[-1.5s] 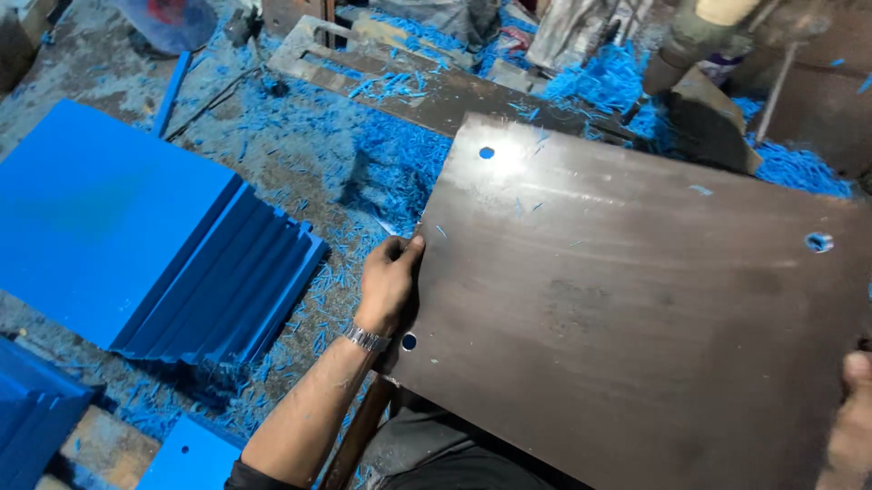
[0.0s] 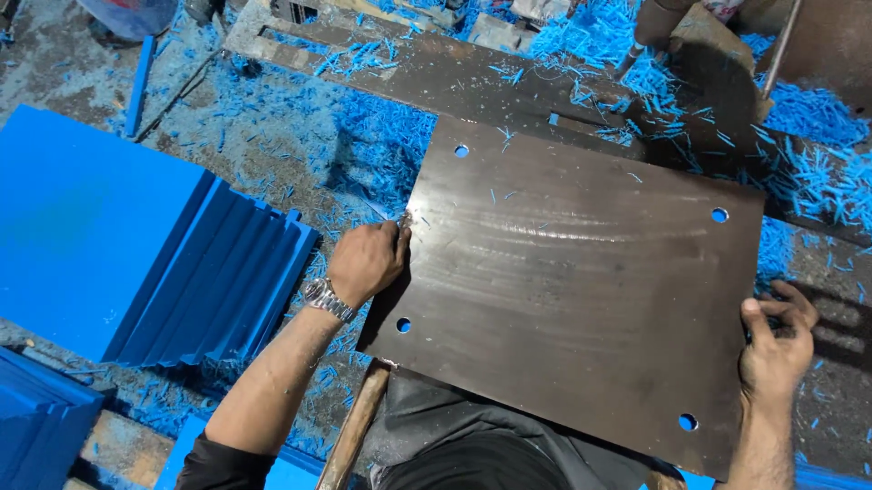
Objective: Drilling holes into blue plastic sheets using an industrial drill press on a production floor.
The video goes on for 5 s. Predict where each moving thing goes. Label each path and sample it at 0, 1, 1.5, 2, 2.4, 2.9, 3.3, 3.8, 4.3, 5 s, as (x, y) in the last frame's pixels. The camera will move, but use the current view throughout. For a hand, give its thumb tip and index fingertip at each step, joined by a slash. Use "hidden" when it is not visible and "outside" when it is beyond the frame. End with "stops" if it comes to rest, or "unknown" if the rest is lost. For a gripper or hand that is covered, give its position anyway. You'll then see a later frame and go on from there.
brown metal template plate with four holes, over a blue sheet: (565, 293) (520, 279) (480, 248) (499, 224) (501, 213) (507, 220) (505, 221) stops
left hand: (405, 230)/(385, 248) (365, 253)/(355, 258) (324, 260)/(328, 275) (350, 229)/(345, 245) (358, 209)/(340, 224) (358, 236)/(364, 256) (365, 227)/(351, 248) (357, 233)/(355, 251) stops
right hand: (748, 307)/(754, 316) (690, 370)/(686, 379) (656, 271)/(657, 292) (674, 245)/(675, 275) (677, 235)/(679, 271) (687, 239)/(683, 269) (683, 236)/(670, 268) (678, 241)/(664, 272) (677, 242)/(667, 278) (682, 236)/(677, 259)

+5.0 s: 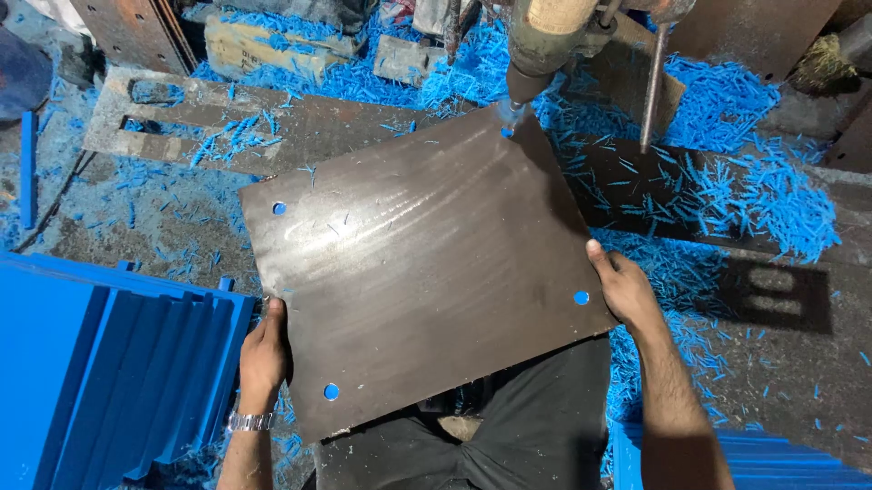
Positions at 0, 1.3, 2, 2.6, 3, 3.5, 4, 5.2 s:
drill press feed lever with black knob: (653, 86) (731, 79) (699, 97) (680, 100) (681, 98) (677, 96) (674, 101) (660, 93)
left hand: (276, 305)/(281, 315) (501, 165)/(453, 120) (502, 162)/(454, 119) stops
right hand: (593, 246)/(598, 264) (776, 147)/(789, 128) (731, 177)/(752, 162) (685, 194)/(711, 180) (683, 195)/(707, 179) (668, 193)/(690, 178) (660, 199)/(684, 188) (646, 165)/(650, 179)

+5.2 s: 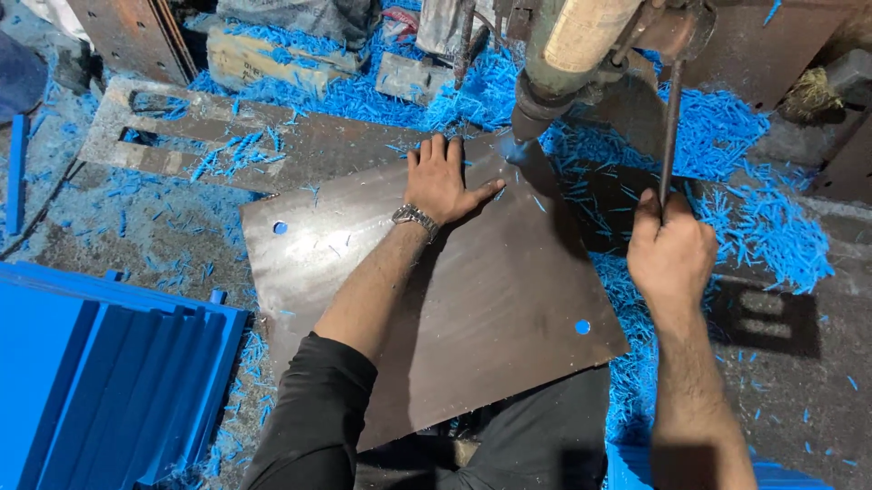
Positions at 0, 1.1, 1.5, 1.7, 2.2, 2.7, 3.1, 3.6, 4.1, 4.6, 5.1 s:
drill press feed lever with black knob: (670, 140) (653, 139) (652, 132) (649, 131) (645, 129) (644, 123) (645, 111) (643, 104) (641, 85) (637, 80) (636, 73)
right hand: (651, 200)/(654, 213) (628, 183)/(624, 199) (622, 178)/(621, 191) (620, 174)/(618, 184) (614, 171)/(605, 187) (615, 158)/(602, 175) (614, 144)/(607, 160) (620, 122)/(608, 140) (615, 96)/(607, 121) (614, 85)/(603, 108) (612, 91)/(621, 84)

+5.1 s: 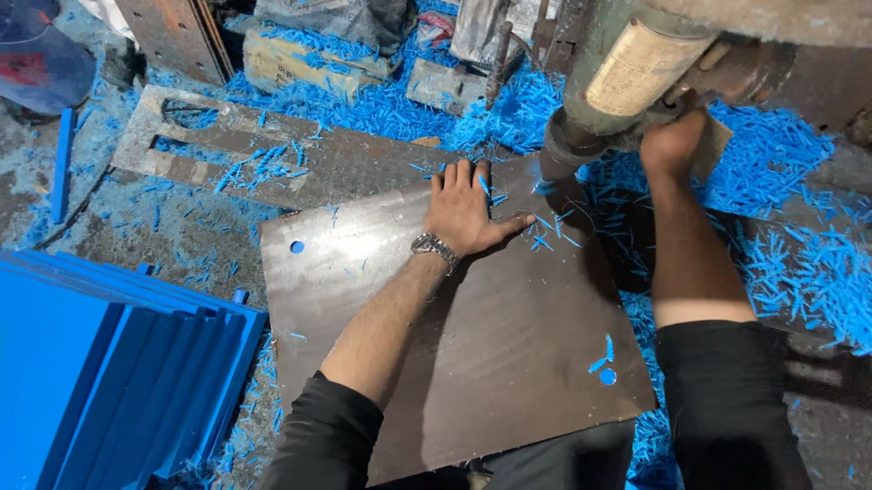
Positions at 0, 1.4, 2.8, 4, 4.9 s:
brown metal template plate with four holes, over a blue sheet: (451, 314) (453, 321) (454, 323) (460, 394) (422, 386)
drill press feed lever with black knob: (691, 98) (703, 93) (714, 160) stops
left hand: (530, 224)/(485, 167) (533, 228)/(485, 173) (539, 233)/(491, 173) outside/(453, 441) (279, 408)/(233, 359)
right hand: (661, 116)/(673, 109) (708, 68)/(682, 66) (638, 191)/(644, 212) (590, 289)/(612, 262) (595, 366)/(638, 368)

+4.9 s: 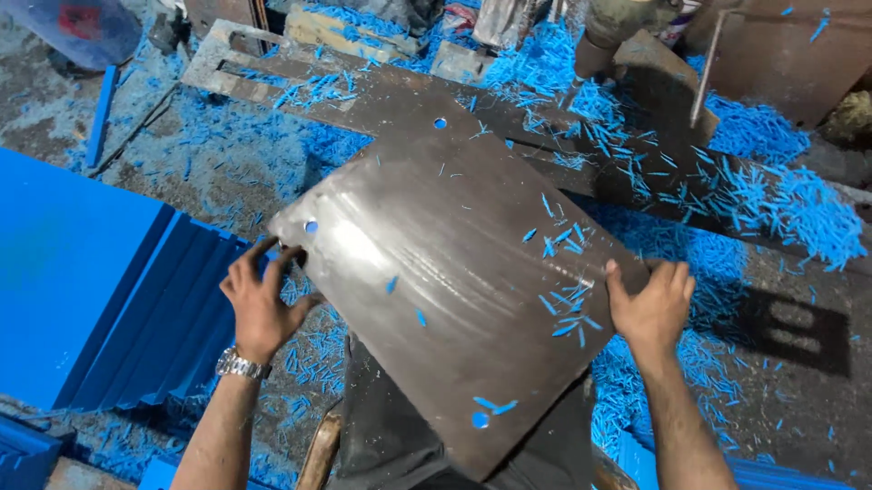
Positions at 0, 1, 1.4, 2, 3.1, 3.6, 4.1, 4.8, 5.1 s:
brown metal template plate with four holes, over a blue sheet: (456, 279) (488, 269) (494, 250) (495, 244) (501, 248) stops
drill press feed lever with black knob: (707, 68) (707, 68) (707, 68) (707, 68) hidden hidden (783, 107) (758, 110) (753, 110)
left hand: (329, 297)/(295, 246) (380, 218)/(360, 181) (385, 208)/(363, 171) (387, 198)/(364, 165) (542, 151)/(517, 93) (560, 153)/(524, 93) stops
right hand: (610, 267)/(648, 270) (605, 423)/(645, 392) (614, 401)/(654, 365) (609, 397)/(652, 363) unknown

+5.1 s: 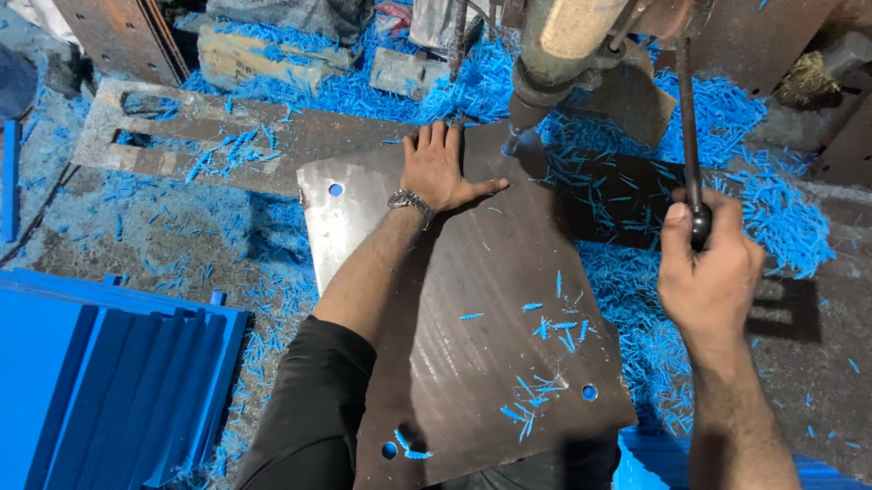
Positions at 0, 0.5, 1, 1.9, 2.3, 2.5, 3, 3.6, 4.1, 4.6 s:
drill press feed lever with black knob: (689, 136) (684, 136) (681, 134) (669, 135) (662, 135) (659, 136) (648, 137) (641, 125) (639, 124) (636, 117)
right hand: (680, 213)/(692, 199) (672, 214)/(683, 202) (664, 213)/(680, 203) (648, 212)/(663, 209) (635, 210)/(653, 206) (635, 208)/(651, 208) (617, 199)/(637, 196) (605, 190)/(634, 187) (600, 182)/(636, 182) (595, 169)/(621, 168)

